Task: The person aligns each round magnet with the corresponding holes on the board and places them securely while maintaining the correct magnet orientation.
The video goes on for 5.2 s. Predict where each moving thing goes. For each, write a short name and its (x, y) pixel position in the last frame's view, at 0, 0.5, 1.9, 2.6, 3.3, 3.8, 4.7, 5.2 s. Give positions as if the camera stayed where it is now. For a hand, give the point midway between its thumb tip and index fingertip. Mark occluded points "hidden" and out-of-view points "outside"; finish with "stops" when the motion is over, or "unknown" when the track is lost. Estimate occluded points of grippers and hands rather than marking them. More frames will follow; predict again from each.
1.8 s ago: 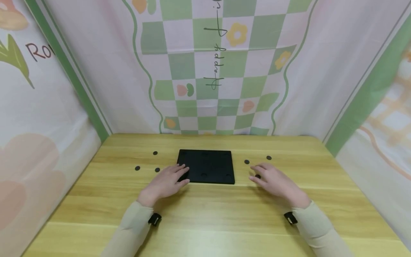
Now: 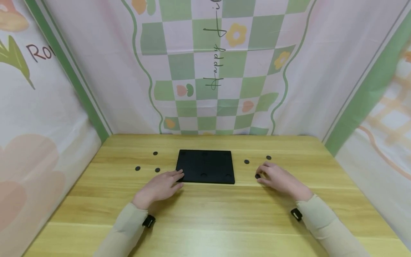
small round black magnet: (258, 176) (258, 176) (257, 175) (257, 175) (256, 175) (252, 174) (245, 174) (241, 173)
right hand: (265, 177) (266, 178) (266, 176) (265, 176) (266, 176) (261, 176) (254, 175) (251, 175)

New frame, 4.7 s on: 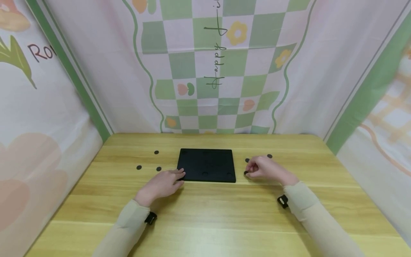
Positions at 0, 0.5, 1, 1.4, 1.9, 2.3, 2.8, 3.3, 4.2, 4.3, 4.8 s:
small round black magnet: (246, 173) (242, 172) (240, 172) (238, 171) (236, 171) (234, 172) (232, 173) stops
right hand: (255, 174) (252, 174) (250, 173) (249, 172) (246, 172) (244, 173) (242, 173) (240, 174) stops

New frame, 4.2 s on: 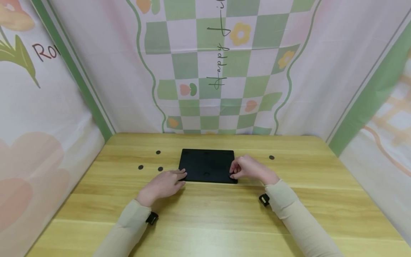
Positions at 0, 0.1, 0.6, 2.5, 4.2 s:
right hand: (239, 176) (239, 176) (239, 176) (245, 175) (258, 170)

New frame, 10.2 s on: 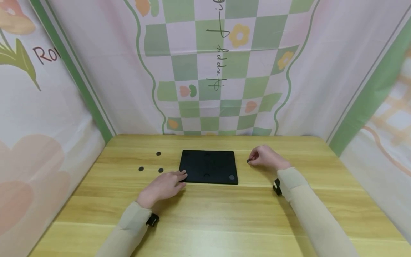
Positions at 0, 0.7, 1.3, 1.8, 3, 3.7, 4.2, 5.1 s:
small round black magnet: (249, 161) (245, 159) (243, 157) (241, 157) (235, 155) (232, 155) stops
right hand: (258, 162) (255, 161) (253, 159) (250, 158) (244, 156) (241, 156) stops

